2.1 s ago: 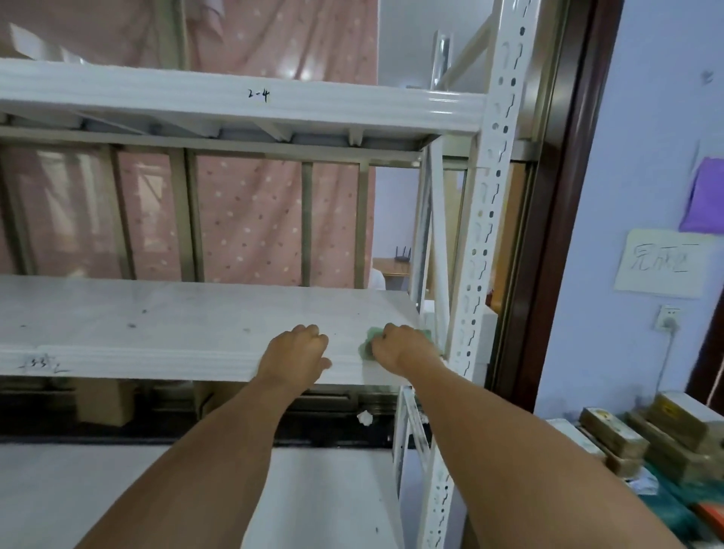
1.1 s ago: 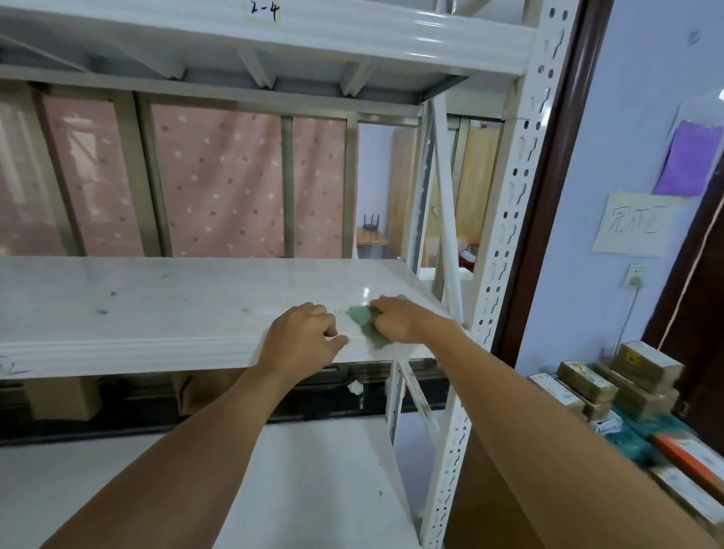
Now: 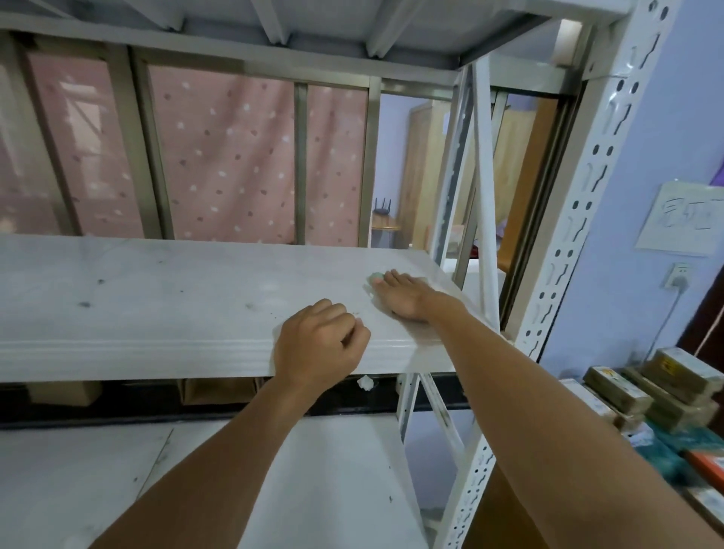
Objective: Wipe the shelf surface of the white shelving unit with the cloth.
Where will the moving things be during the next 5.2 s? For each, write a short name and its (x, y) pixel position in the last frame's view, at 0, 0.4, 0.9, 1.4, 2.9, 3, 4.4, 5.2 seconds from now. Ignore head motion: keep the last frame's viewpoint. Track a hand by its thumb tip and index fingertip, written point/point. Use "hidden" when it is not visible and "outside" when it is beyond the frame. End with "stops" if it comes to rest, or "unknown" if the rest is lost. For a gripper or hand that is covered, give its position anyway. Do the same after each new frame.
green cloth: (382, 283) (373, 308) (424, 280) (371, 270) (337, 273) (327, 289) (361, 313) (343, 269)
left hand: (346, 314)/(337, 343) (351, 352)/(344, 338) (345, 345)/(326, 337) (345, 344)/(325, 336) (347, 342)/(323, 336) (347, 343)/(325, 337) (245, 339)/(244, 343) (277, 324)/(256, 337)
right hand: (376, 276)/(386, 272) (376, 302)/(373, 289) (429, 288)/(432, 294) (375, 264)/(371, 257) (341, 271)/(333, 261) (333, 286)/(322, 272) (367, 312)/(351, 293) (340, 252)/(359, 259)

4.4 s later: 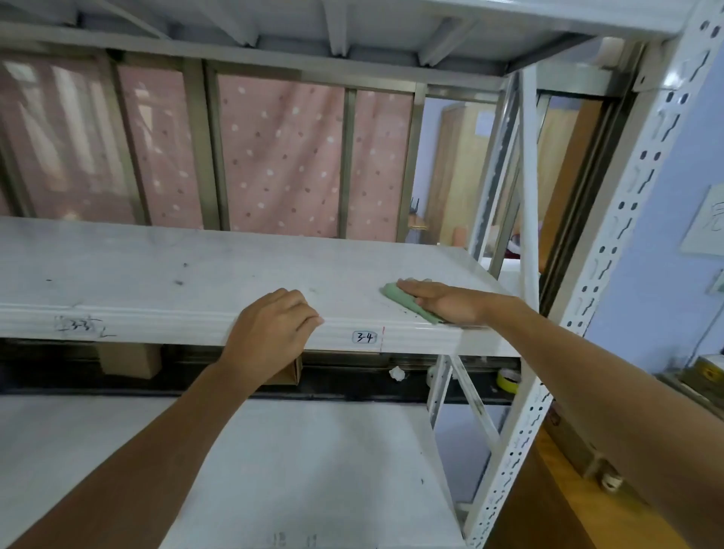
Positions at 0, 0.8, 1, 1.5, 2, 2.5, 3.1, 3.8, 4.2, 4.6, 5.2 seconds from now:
green cloth: (409, 301) (389, 261) (371, 251) (356, 265) (337, 284) (313, 255) (280, 248) (302, 271) (264, 238) (222, 247) (273, 284)
left hand: (318, 315)/(315, 320) (343, 305)/(324, 315) (353, 309)/(339, 314) (349, 314)/(337, 319) (331, 313)/(320, 320) (254, 302)/(241, 314) (250, 302)/(229, 318) (240, 312)/(230, 310) (205, 313)/(202, 307) (204, 312)/(203, 309) (211, 313)/(204, 312)
right hand: (416, 300)/(400, 283) (388, 246)/(403, 253) (368, 245)/(369, 242) unknown

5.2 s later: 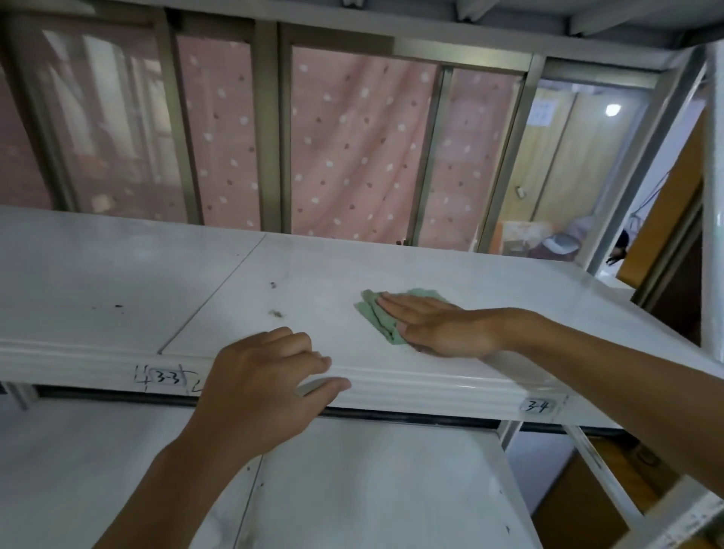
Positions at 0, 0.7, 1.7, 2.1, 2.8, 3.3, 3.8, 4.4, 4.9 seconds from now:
green cloth: (388, 317) (290, 242) (325, 334) (317, 347) (349, 359) (232, 332) (279, 355) (317, 334) (430, 333)
left hand: (349, 376)/(327, 367) (326, 370)/(327, 361) (275, 326)/(266, 342) (218, 309)/(213, 331) (257, 314)/(249, 337) (215, 362)/(211, 363) (247, 356)/(252, 358) (327, 363)/(319, 365) (455, 342)/(440, 338)
right hand: (395, 323)/(379, 297) (290, 247)/(299, 241) (350, 340)/(319, 342) (268, 316)/(262, 290) (295, 332)/(279, 303) (182, 297)/(192, 272) (236, 323)/(221, 279) (337, 335)/(325, 302) (433, 332)/(414, 307)

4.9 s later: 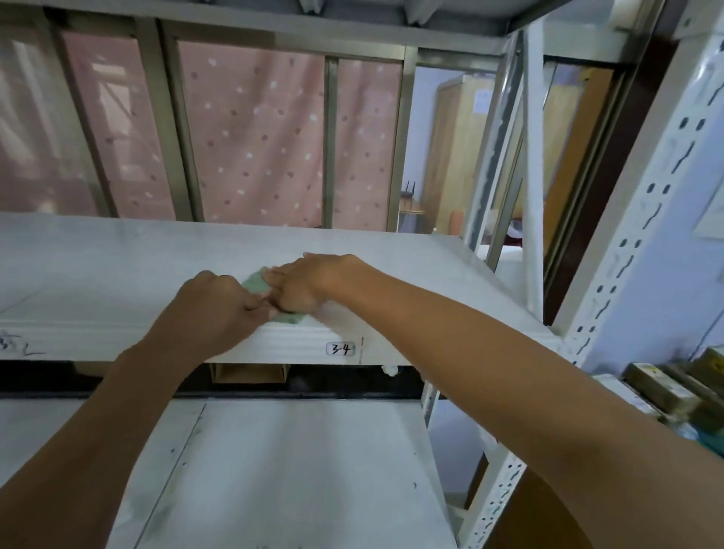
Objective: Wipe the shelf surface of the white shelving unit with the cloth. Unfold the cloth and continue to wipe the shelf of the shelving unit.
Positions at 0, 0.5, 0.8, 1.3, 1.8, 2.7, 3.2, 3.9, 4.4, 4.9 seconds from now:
green cloth: (267, 295) (281, 298) (314, 300) (372, 309) (411, 359) (377, 400) (138, 501) outside outside outside
left hand: (275, 299)/(272, 298) (282, 298)/(276, 303) (310, 304)/(301, 305) (365, 316)/(328, 328) (402, 350)/(363, 360) (356, 391)/(353, 366) (101, 481)/(122, 416) outside outside outside
right hand: (271, 294)/(269, 276) (288, 291)/(271, 279) (319, 292)/(301, 279) (378, 301)/(364, 292) (416, 331)/(420, 341) (365, 397)/(382, 382) (148, 421)/(137, 410) outside outside outside

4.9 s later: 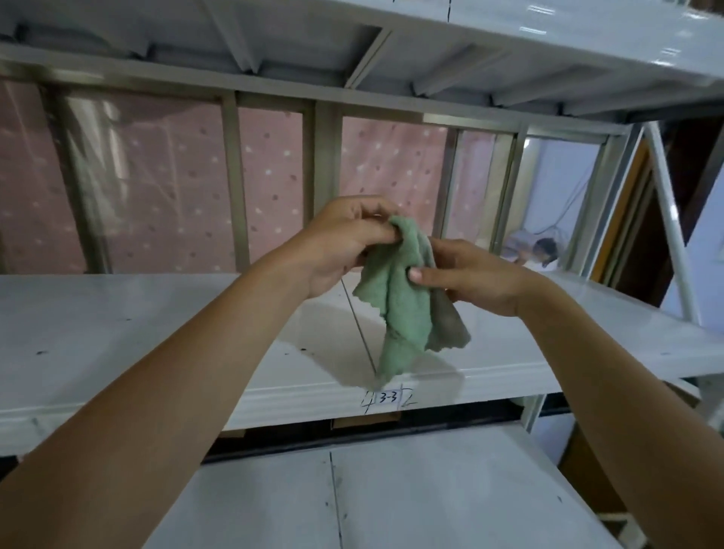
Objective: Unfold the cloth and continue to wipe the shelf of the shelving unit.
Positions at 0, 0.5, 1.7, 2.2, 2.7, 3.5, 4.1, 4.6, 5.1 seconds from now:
green cloth: (407, 301) (439, 308) (349, 309) (296, 331) (334, 323) (350, 369) (319, 307) (259, 298) (109, 354)
left hand: (394, 238)/(410, 228) (398, 374)/(389, 364) (255, 378)/(227, 404) (245, 381)/(231, 401) (239, 381)/(226, 407) (215, 386)/(200, 412) (159, 364)/(135, 410) (163, 362)/(143, 407) (75, 383)/(53, 417)
right hand: (410, 274)/(393, 258) (430, 279)/(444, 289) (333, 285)/(338, 287) (266, 306)/(269, 309) (316, 298)/(317, 303) (343, 325)/(348, 326) (310, 286)/(318, 283) (239, 279)/(238, 267) (75, 333)/(85, 332)

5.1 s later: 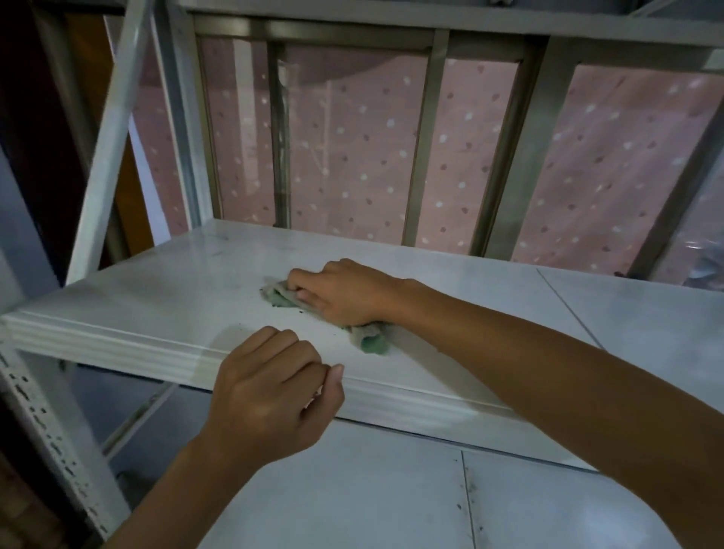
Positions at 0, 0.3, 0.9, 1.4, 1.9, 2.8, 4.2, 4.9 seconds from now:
green cloth: (326, 317) (387, 280) (285, 247) (215, 255) (150, 309) (37, 330) (277, 310) (409, 367)
left hand: (332, 354)/(309, 382) (189, 324)/(185, 330) (96, 330)/(98, 326) (101, 333)/(99, 328) (86, 332)/(72, 317) outside (244, 321)/(257, 294) (390, 348)/(397, 337)
right hand: (303, 291)/(307, 291) (368, 250)/(373, 247) (260, 225)/(269, 222) (177, 238)/(188, 242) (117, 295)/(122, 293) (34, 287)/(47, 286) (253, 314)/(288, 273) (396, 347)/(420, 309)

